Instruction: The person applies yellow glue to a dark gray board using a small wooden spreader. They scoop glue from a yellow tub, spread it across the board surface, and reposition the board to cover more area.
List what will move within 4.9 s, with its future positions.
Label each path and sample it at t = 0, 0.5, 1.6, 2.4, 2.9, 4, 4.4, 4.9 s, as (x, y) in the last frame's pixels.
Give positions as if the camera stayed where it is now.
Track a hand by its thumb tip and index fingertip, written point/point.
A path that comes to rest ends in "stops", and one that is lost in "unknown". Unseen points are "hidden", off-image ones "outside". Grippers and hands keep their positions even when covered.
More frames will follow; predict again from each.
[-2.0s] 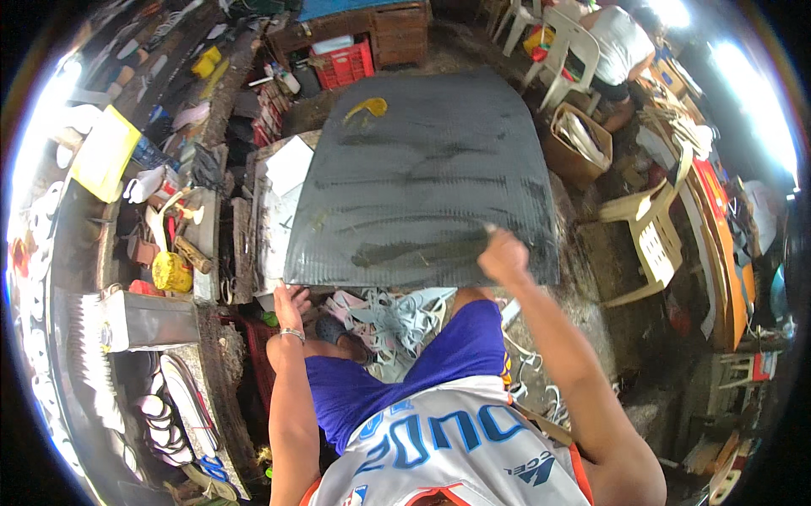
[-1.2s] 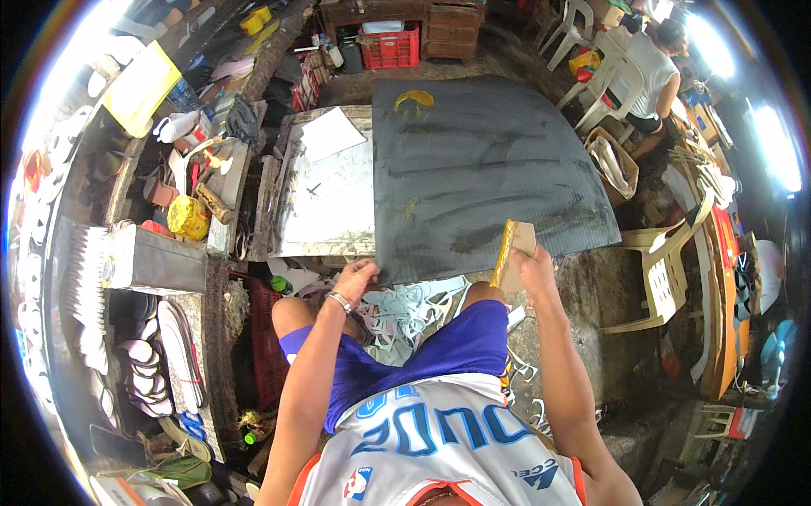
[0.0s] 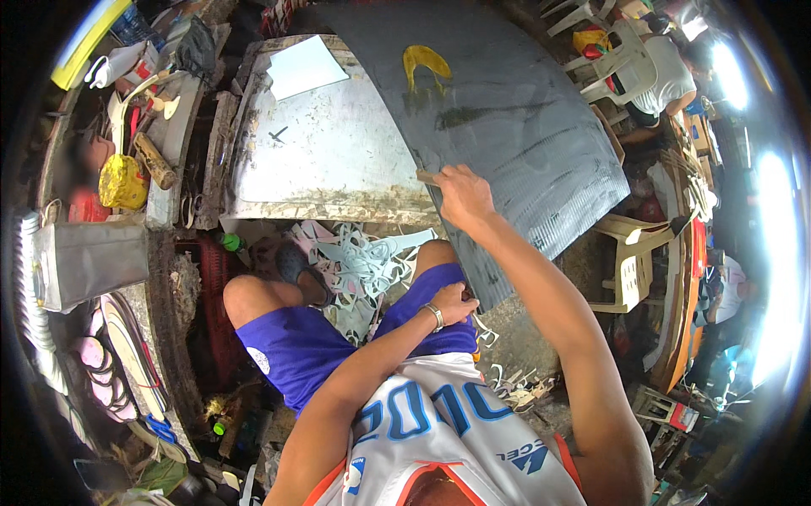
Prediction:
large dark gray board: (501, 116) (492, 109) (493, 116) (498, 129) (500, 134) (488, 94) (488, 94) (496, 98)
small wooden glue spreader: (430, 178) (458, 83) (411, 162) (432, 206) (501, 210) (505, 252) (520, 259) (571, 255)
left hand: (479, 302)/(467, 300) (478, 302)/(468, 301) (477, 303)/(469, 300) (475, 299)/(467, 298) (474, 297)/(469, 296) (364, 66)/(360, 75) (364, 66)/(366, 72) (414, 135)/(408, 138)
right hand: (448, 193)/(436, 181) (472, 101)/(467, 89) (440, 164)/(420, 159) (458, 207)/(440, 202) (508, 226)/(504, 211) (506, 270)/(510, 257) (524, 272)/(530, 262) (573, 268)/(576, 260)

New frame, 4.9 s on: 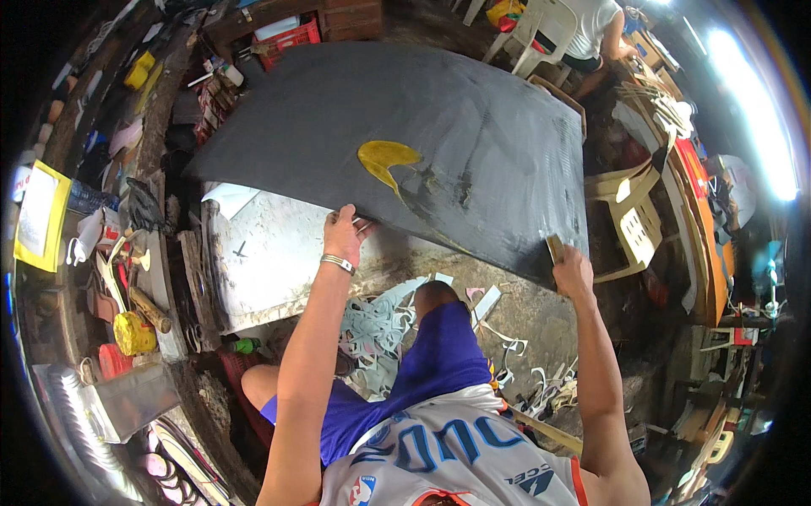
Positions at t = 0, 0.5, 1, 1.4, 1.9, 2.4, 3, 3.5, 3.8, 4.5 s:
large dark gray board: (412, 133) (400, 147) (389, 152) (404, 153) (405, 184) (407, 186) (366, 233) (375, 249) (379, 234) (371, 218)
small wooden glue spreader: (555, 248) (525, 244) (504, 290) (502, 266) (498, 279) (500, 275) (536, 282) (537, 254) (531, 228) (510, 177)
left hand: (352, 205)/(350, 208) (402, 237)/(395, 239) (254, 201)/(262, 198) (303, 235)/(306, 236) (370, 348)/(383, 343) (244, 306)/(236, 309) (200, 405)/(196, 387) (273, 446)/(265, 434) (288, 452)/(282, 440) (415, 407)/(415, 411)
right hand: (560, 261)/(563, 250) (531, 236)/(534, 224) (512, 284)/(508, 271) (514, 266)/(510, 249) (506, 278)/(504, 266) (510, 272)/(504, 263) (546, 287)/(540, 269) (544, 255)/(537, 241) (540, 226)/(533, 217) (516, 172)/(511, 161)

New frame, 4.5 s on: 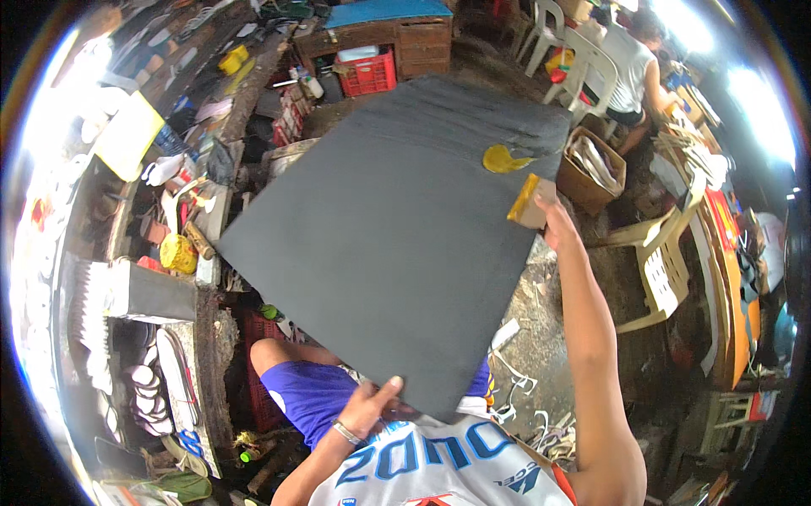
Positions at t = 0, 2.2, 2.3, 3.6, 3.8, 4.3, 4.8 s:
large dark gray board: (405, 215) (432, 214) stops
small wooden glue spreader: (531, 201) (475, 132) (467, 138) (520, 163) (526, 188) (523, 150) (481, 153)
left hand: (400, 379)/(401, 392) (399, 239)/(378, 221) stops
right hand: (535, 195)/(534, 188) (498, 132)/(485, 126) (490, 137)/(476, 133) (536, 162)/(524, 160) (547, 188)/(531, 184) (545, 154)/(531, 148) (501, 149)/(485, 148)

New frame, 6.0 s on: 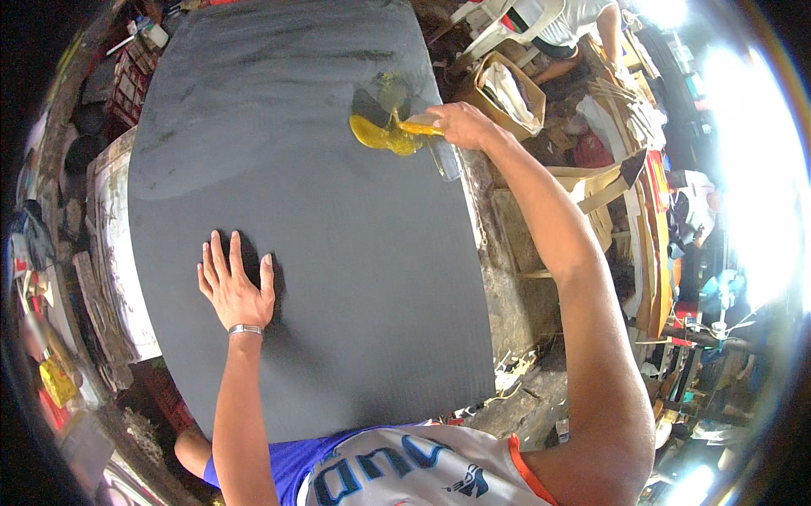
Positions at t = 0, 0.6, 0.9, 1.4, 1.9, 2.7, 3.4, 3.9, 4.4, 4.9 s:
small wooden glue spreader: (422, 124) (448, 249) (454, 316) (425, 151) (374, 108) (163, 154) (209, 123) (182, 154) (229, 193) (416, 183)
left hand: (263, 258)/(232, 233) (263, 254)/(232, 229) (264, 253)/(233, 229) (265, 254)/(234, 231) (267, 259)/(240, 236) (195, 293)/(171, 273) stops
right hand: (439, 128)/(425, 115) (472, 253)/(453, 244) (481, 316)/(464, 310) (438, 155)/(436, 135) (378, 118)/(381, 100) (166, 173)/(172, 146) (204, 130)/(208, 104) (192, 167)/(182, 153) (241, 177)/(227, 194) (437, 180)/(416, 182)

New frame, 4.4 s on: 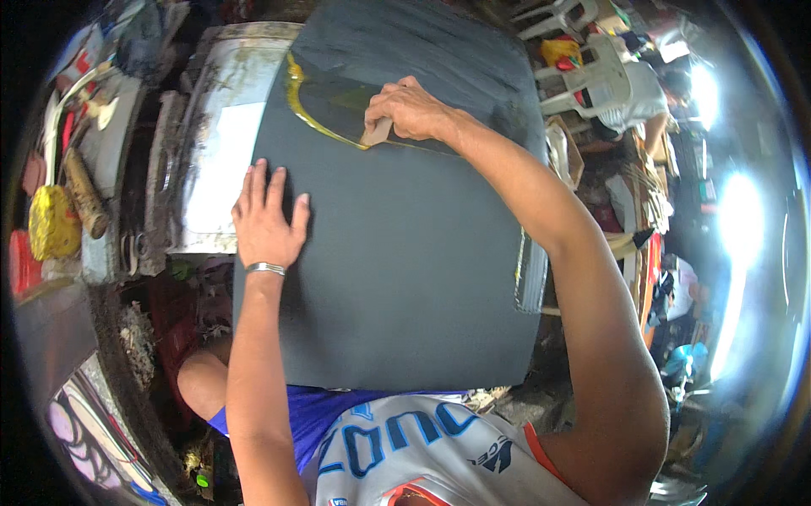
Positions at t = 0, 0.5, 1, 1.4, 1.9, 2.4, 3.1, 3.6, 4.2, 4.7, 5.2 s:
small wooden glue spreader: (378, 130) (508, 193) (546, 187) (518, 187) (436, 109) (320, 55) (286, 50) (307, 36) (392, 85) (465, 117) (300, 105)
right hand: (396, 122)/(375, 129) (524, 196)/(510, 192) (547, 193)/(553, 175) (518, 183)/(520, 174) (439, 82)/(446, 88) (312, 32)/(326, 24) (304, 58)/(293, 46) (323, 43)/(311, 34) (412, 77)/(390, 80) (465, 121)/(465, 113) (285, 91)/(293, 85)

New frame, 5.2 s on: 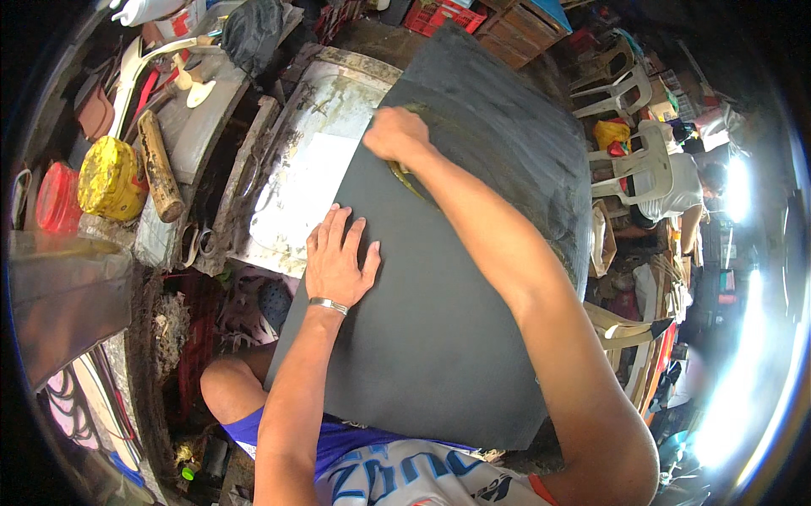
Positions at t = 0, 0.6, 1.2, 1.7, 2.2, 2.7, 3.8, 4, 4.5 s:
large dark gray board: (456, 221) (456, 221) (456, 221) (456, 221) (447, 231) (441, 252) (449, 240) stops
small wooden glue spreader: (388, 152) (397, 129) (495, 241) (555, 295) (466, 235) (358, 178) (440, 107) (435, 95) (400, 124)
left hand: (373, 246)/(360, 221) (372, 245)/(359, 223) (365, 240)/(352, 219) (330, 279)/(316, 242) (296, 342)/(285, 325) (298, 340)/(287, 324) (298, 332)/(286, 325) stops
right hand: (379, 134)/(384, 130) (412, 138)/(404, 123) (512, 240)/(497, 235) (559, 307)/(559, 296) (467, 231)/(473, 222) (347, 158)/(354, 151) (444, 114)/(450, 101) (445, 97)/(440, 88) (413, 127)/(404, 119)

